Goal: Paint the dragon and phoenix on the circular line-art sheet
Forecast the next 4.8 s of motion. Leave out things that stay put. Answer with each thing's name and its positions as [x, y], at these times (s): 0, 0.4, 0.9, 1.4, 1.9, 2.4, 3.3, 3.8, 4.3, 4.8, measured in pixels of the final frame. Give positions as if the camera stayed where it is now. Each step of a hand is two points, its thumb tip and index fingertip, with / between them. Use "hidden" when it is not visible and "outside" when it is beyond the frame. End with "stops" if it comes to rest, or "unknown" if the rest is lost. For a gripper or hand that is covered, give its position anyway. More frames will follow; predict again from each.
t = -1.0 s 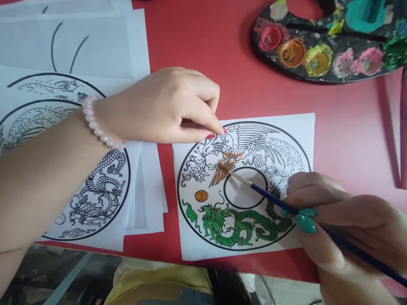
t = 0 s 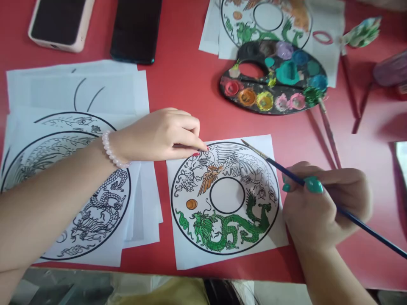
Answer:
blue-handled paintbrush: [310, 197] [324, 189] [281, 152] [307, 133] [405, 178] [329, 230] [316, 212] [313, 208] [316, 208] [311, 210]

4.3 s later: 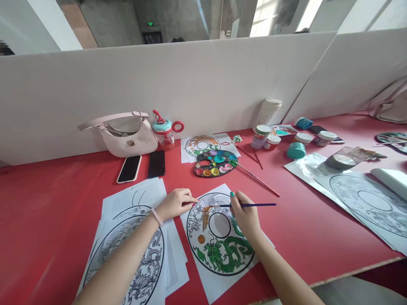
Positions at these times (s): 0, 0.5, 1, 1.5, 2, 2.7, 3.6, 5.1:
blue-handled paintbrush: [242, 205] [243, 207] [242, 208] [242, 210] [243, 212] stops
right hand: [230, 193]/[239, 209] [229, 195]/[238, 210] [228, 197]/[239, 210] [228, 199]/[239, 212] [230, 201]/[241, 213] stops

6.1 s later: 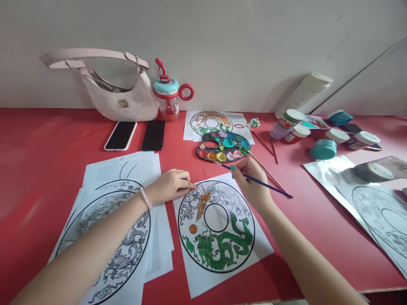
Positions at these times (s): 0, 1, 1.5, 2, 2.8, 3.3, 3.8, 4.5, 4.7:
blue-handled paintbrush: [252, 179] [258, 191] [242, 206] [239, 207] stops
right hand: [234, 168]/[239, 174] [238, 188]/[241, 194] [229, 202]/[236, 211] [227, 202]/[229, 210] [225, 200]/[226, 208] [229, 202]/[230, 209] [229, 202]/[233, 208] [224, 199]/[226, 206] [227, 202]/[227, 208]

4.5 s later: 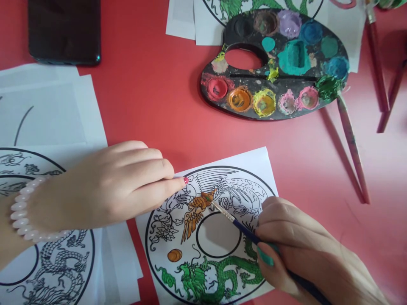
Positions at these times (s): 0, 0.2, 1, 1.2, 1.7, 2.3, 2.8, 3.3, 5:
blue-handled paintbrush: [291, 274] [291, 272] [291, 268] [290, 271] [291, 262] [289, 269] [289, 263] [289, 268] [294, 265]
right hand: [255, 232]/[253, 246] [259, 234]/[255, 247] [262, 235]/[277, 262] [257, 235]/[281, 271] [265, 229]/[289, 265] [253, 232]/[257, 252] [258, 228]/[266, 256] [252, 234]/[265, 258] [266, 228]/[285, 259]

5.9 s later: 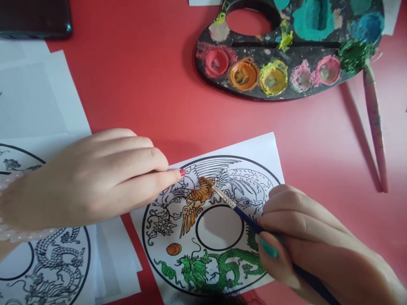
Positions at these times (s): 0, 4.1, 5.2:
blue-handled paintbrush: [296, 268] [282, 276] hidden
right hand: [253, 223]/[295, 274] [239, 234]/[299, 298] unknown

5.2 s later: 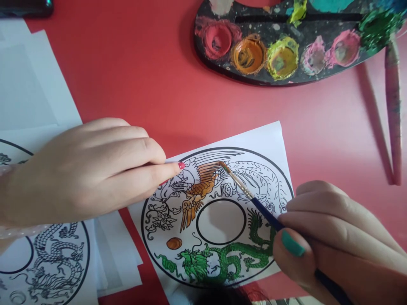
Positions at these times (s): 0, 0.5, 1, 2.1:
line-art sheet with green dragon and partly orange phoenix: [221, 222] [221, 222] [223, 235] [234, 248]
left hand: [158, 179]/[175, 174] [164, 180]/[172, 176] [162, 183]/[180, 182] [158, 188]/[187, 177]

